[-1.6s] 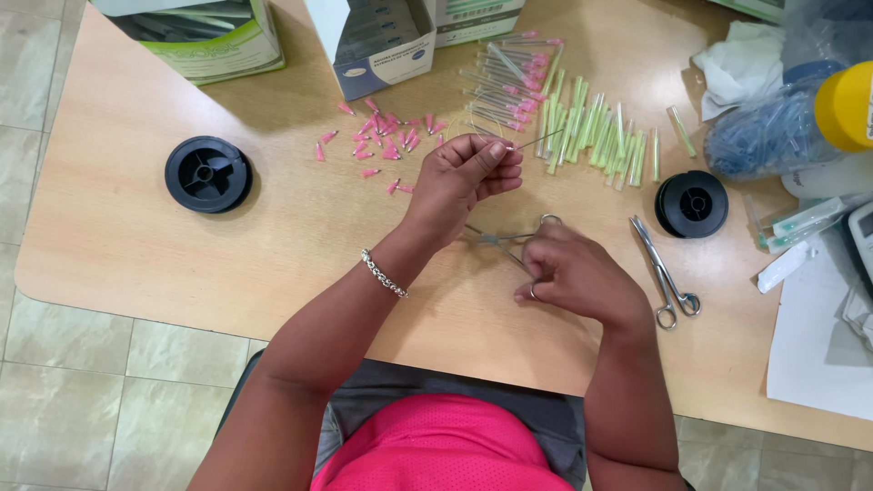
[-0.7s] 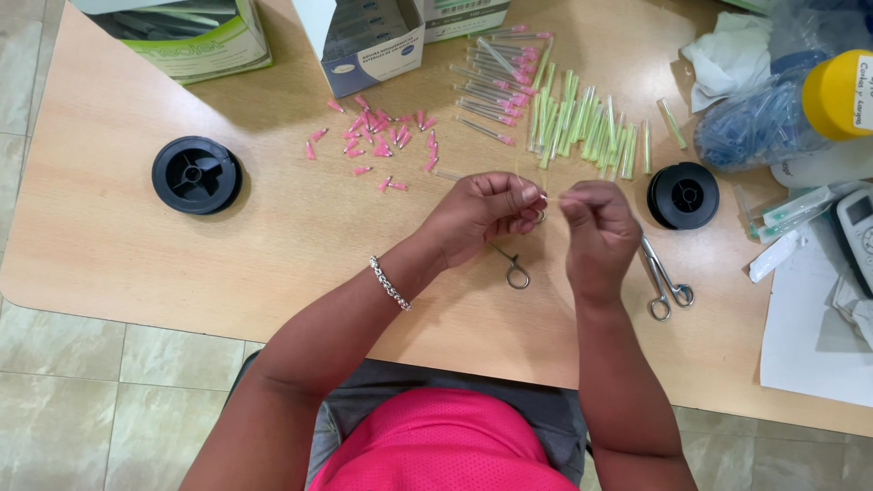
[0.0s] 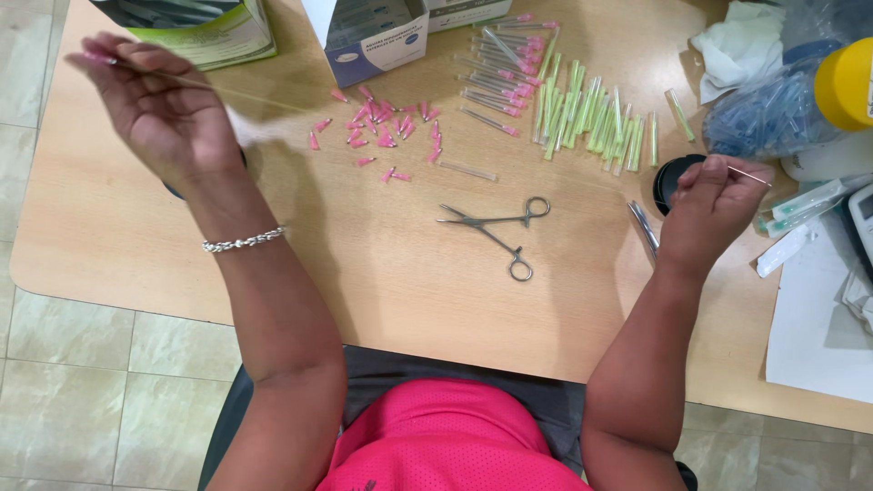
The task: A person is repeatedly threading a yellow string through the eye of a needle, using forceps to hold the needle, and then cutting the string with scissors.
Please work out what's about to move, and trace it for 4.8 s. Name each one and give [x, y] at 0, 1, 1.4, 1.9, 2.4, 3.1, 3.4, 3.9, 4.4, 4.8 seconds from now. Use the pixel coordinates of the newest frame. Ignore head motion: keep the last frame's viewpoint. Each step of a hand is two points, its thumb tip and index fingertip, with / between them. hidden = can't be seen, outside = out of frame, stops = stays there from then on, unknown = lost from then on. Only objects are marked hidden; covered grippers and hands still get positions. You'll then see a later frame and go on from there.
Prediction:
thin steel needle: [749, 176] hidden hidden hidden [549, 193] [552, 201] stops
pink needle hub: [100, 59] [487, 157] stops
thin yellow string: [280, 105] hidden hidden hidden [545, 209] [549, 208] [545, 209] [542, 178] [538, 175] [536, 173]
left hand: [79, 69]/[88, 44] [572, 224]/[583, 202] [533, 192]/[530, 203] [533, 187]/[539, 177] [538, 208]/[542, 199] [543, 220]/[547, 210] stops
right hand: [719, 163]/[718, 168] [549, 201]/[557, 196] [548, 198]/[558, 205] [545, 197]/[552, 203] [564, 181]/[547, 173] [561, 187]/[560, 188] [553, 193]/[555, 197] stops

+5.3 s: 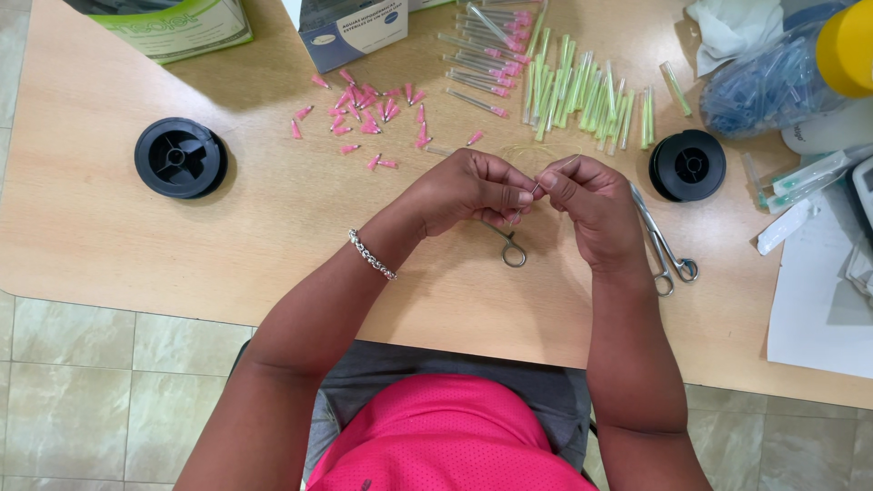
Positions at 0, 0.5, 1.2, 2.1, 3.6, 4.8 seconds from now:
steel forceps: [496, 230] [496, 230] [496, 230] [477, 217] [499, 161] [504, 165]
thin steel needle: [536, 185] [537, 186] [537, 185] [461, 90] [519, 138] [523, 139]
thin yellow string: [524, 151] [524, 151] [524, 148] [426, 69] hidden hidden
left hand: [531, 204]/[537, 191] [531, 203]/[537, 191] [531, 204]/[535, 192] [455, 93]/[462, 75] [510, 151]/[516, 133] [505, 154]/[516, 138]
right hand: [543, 177]/[545, 182] [548, 171]/[551, 177] [549, 168]/[548, 176] [518, 251]/[511, 203] [565, 252]/[490, 222] [508, 227]/[512, 245]

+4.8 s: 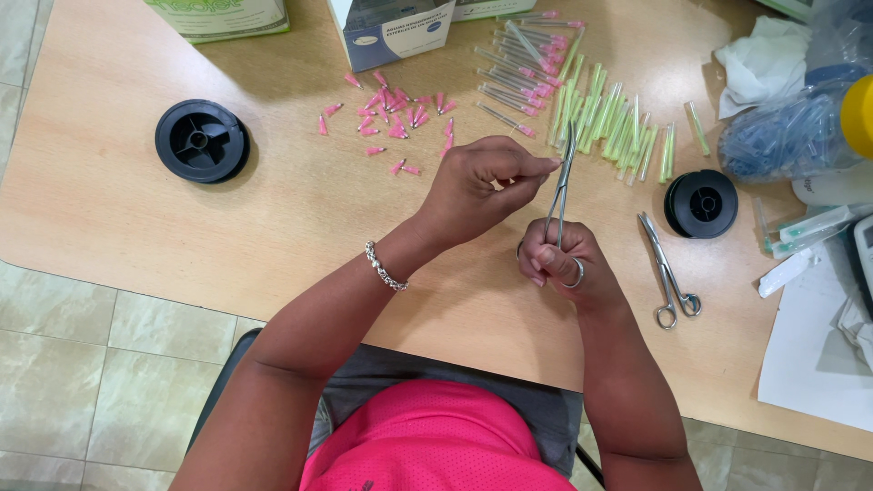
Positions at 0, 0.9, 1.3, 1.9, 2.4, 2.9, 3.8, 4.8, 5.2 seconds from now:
thin steel needle: [561, 164] [543, 141] [553, 153] [563, 172] [554, 168] stops
left hand: [542, 176]/[555, 162] [539, 155]/[541, 132] [546, 165]/[549, 147] [552, 184]/[558, 166] [545, 176]/[553, 162] [543, 171]/[550, 157] [548, 176]/[557, 159] [547, 183]/[553, 169] [541, 180]/[548, 167]
right hand: [536, 248]/[534, 265] [576, 268]/[513, 251] [614, 262]/[520, 253] [619, 259]/[530, 258] [599, 250]/[538, 262] [592, 242]/[541, 263] [595, 241]/[546, 266] [612, 245]/[525, 258] [593, 238]/[533, 261]

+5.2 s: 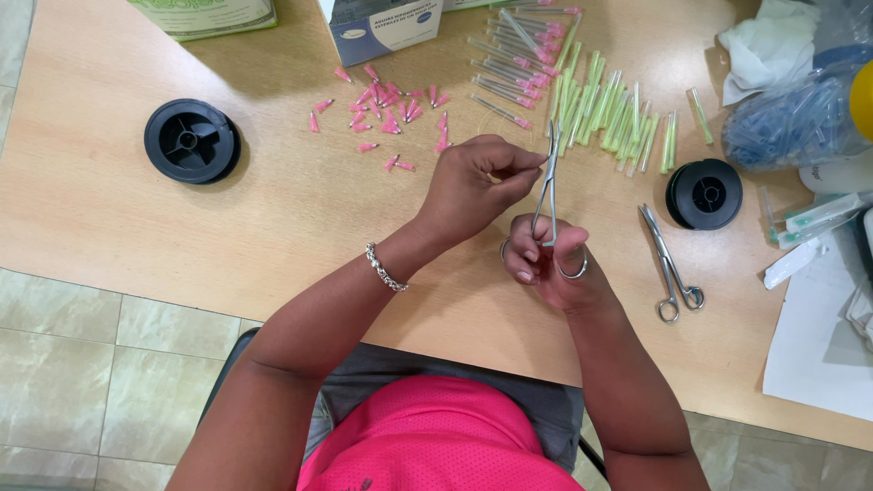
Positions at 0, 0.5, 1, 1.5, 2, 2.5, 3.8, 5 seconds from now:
steel forceps: [550, 185] [552, 186] [556, 186] [553, 187] [551, 196] [547, 197] [556, 228] [535, 256]
thin steel needle: [547, 161] [549, 161] [550, 159] [549, 160] [527, 128] [530, 150] [523, 146] [546, 190]
thin yellow string: hidden [474, 128] [481, 126] [478, 127] [496, 171] hidden [510, 179] [556, 185]
left hand: [535, 172]/[543, 160] [533, 172]/[547, 159] [533, 173]/[548, 159] [534, 173]/[547, 158] [526, 142]/[527, 125] [523, 161]/[528, 146] [519, 154]/[525, 139] [537, 203]/[543, 188]
right hand: [590, 231]/[530, 256] [595, 230]/[539, 262] [594, 228]/[547, 261] [580, 235]/[544, 262] [529, 263]/[541, 264] [525, 261]/[542, 261] [530, 290]/[562, 222] [561, 174]/[560, 176]

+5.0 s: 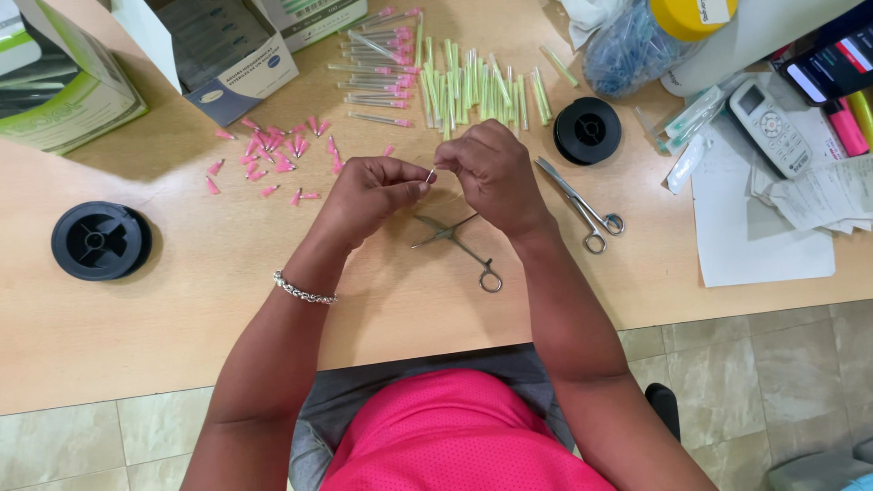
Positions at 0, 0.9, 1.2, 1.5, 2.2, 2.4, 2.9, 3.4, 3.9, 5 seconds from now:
thin steel needle: [430, 175] [432, 178] [433, 179] [428, 199] [416, 199] [417, 212] [417, 198] [417, 184] [416, 171] hidden
thin yellow string: [436, 168] [404, 178] [433, 171] [437, 181] [430, 184] [423, 199] [425, 164] [398, 135] [416, 158] [405, 139]
left hand: [427, 189]/[430, 174] [407, 160]/[402, 127] [431, 191]/[437, 162] [427, 212]/[443, 180] [418, 213]/[432, 181] [413, 224]/[433, 196] [417, 198]/[428, 165] [402, 165]/[402, 128] [417, 185]/[421, 147] [416, 171]/[409, 130]
right hand: [435, 157]/[435, 159] [414, 178]/[416, 174] [442, 153]/[437, 151] [442, 147]/[436, 144] [441, 160]/[439, 158] [431, 165]/[429, 162] [432, 172]/[435, 165] [411, 187]/[417, 187] [421, 163]/[425, 163] [408, 180]/[420, 194]

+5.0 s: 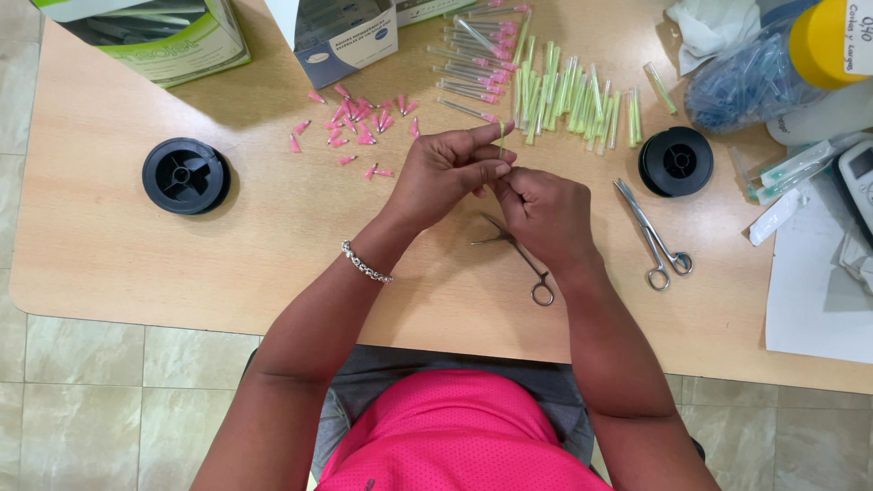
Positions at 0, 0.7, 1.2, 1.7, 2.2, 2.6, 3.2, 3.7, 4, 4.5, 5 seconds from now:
thin steel needle: hidden [507, 180] [500, 186] [506, 172] hidden hidden hidden [498, 165] [506, 158] [506, 162] [501, 165]
thin yellow string: [502, 134] [516, 175] [507, 186] [511, 172] hidden hidden hidden [501, 166] [509, 162] [511, 165] [505, 168]
clear plastic needle cap: hidden hidden hidden hidden hidden hidden hidden hidden [464, 161] [488, 159] [491, 165]
left hand: [504, 169]/[507, 125] [501, 196]/[511, 150] [491, 197]/[504, 152] [497, 180]/[503, 173] [486, 179]/[486, 177] [486, 178]/[487, 181] [495, 166]/[496, 166] [495, 165]/[495, 159] [465, 164]/[462, 155] [487, 155]/[485, 152] [492, 164]/[491, 159]
right hand: [496, 175]/[503, 192] [510, 190]/[514, 148] [503, 184]/[503, 177] [517, 162]/[520, 165] [488, 184]/[486, 164] [488, 175]/[484, 147] [496, 167]/[493, 154] [500, 166]/[501, 165] [510, 158]/[512, 157] stops

